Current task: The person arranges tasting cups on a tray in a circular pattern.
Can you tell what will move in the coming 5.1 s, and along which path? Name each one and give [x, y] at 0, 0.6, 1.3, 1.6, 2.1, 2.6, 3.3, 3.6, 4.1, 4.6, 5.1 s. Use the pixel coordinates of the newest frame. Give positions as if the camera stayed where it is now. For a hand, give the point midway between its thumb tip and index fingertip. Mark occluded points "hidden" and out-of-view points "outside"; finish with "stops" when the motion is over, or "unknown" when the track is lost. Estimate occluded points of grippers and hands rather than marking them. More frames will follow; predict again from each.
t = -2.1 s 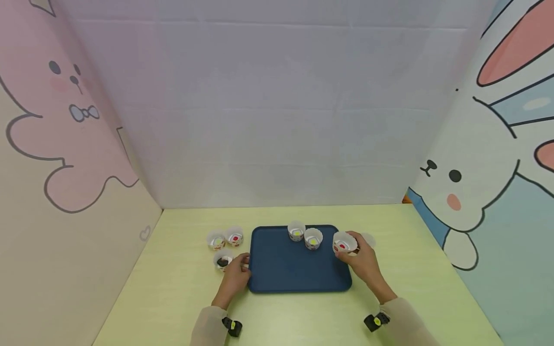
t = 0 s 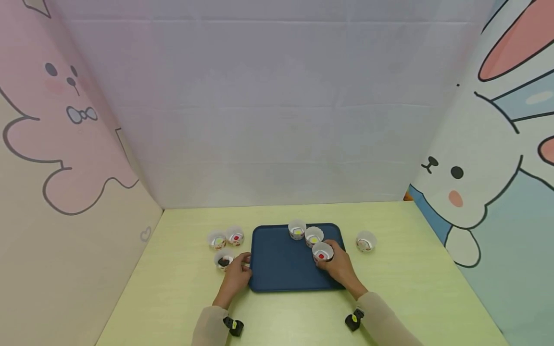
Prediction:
right hand: [319, 254] [322, 252] [335, 244] [346, 237] [365, 231] [369, 233] [368, 238] [366, 238] stops

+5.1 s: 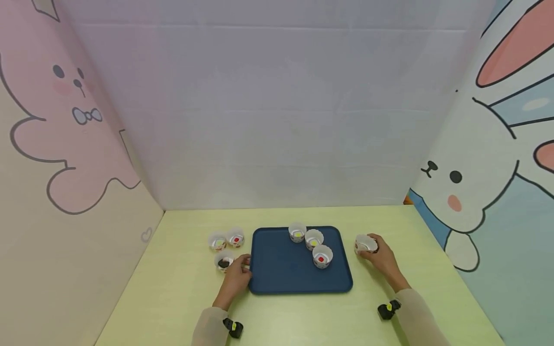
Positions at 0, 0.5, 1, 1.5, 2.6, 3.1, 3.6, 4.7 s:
white paper cup with pale pink snack: [365, 245] [364, 242] [360, 240] [352, 242] [329, 266] [327, 269] [325, 274] [318, 277]
right hand: [363, 244] [361, 241] [357, 238] [348, 241] [324, 265] [322, 269] [321, 274] [315, 277]

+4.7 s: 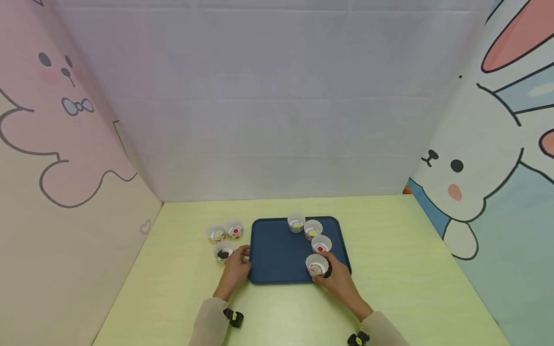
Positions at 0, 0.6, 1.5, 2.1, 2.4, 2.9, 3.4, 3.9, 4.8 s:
right hand: [314, 266] [316, 267] [319, 262] [328, 250] [334, 243] [346, 238] [349, 242] [345, 246] [345, 248]

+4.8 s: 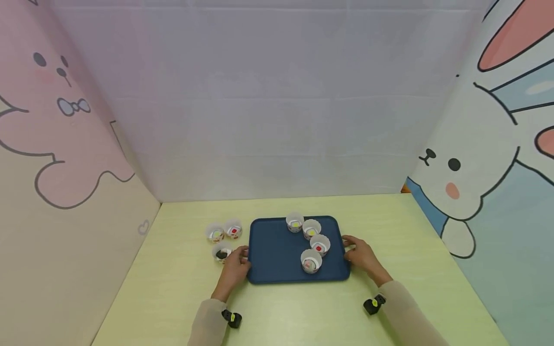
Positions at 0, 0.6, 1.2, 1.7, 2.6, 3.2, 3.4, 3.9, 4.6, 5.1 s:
left hand: [248, 255] [241, 259] [232, 258] [209, 249] [215, 254] [220, 252] stops

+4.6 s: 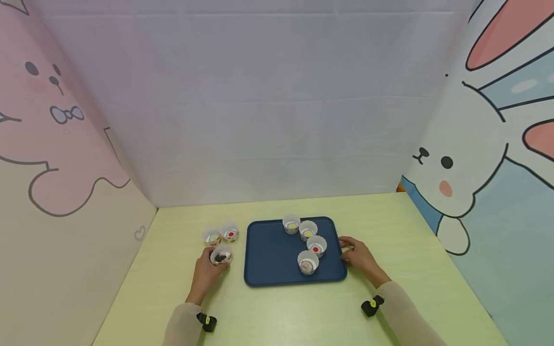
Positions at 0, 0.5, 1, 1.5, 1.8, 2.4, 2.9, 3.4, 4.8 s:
white paper cup with dark snack: [222, 256] [220, 255] [226, 250] [244, 245] [255, 246] [272, 256] [283, 262] [284, 263] [288, 263]
left hand: [219, 257] [220, 256] [226, 249] [245, 245] [256, 247] [273, 257] [283, 263] [285, 264] [274, 257]

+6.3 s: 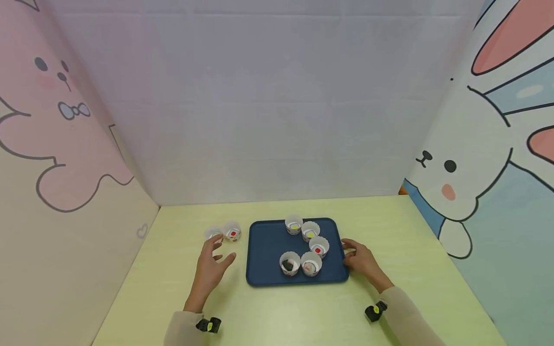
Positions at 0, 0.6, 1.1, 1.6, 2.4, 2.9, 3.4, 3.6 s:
left hand: [227, 244] [212, 240] [205, 236] [208, 234] [213, 234] [213, 236] [207, 236] [207, 235]

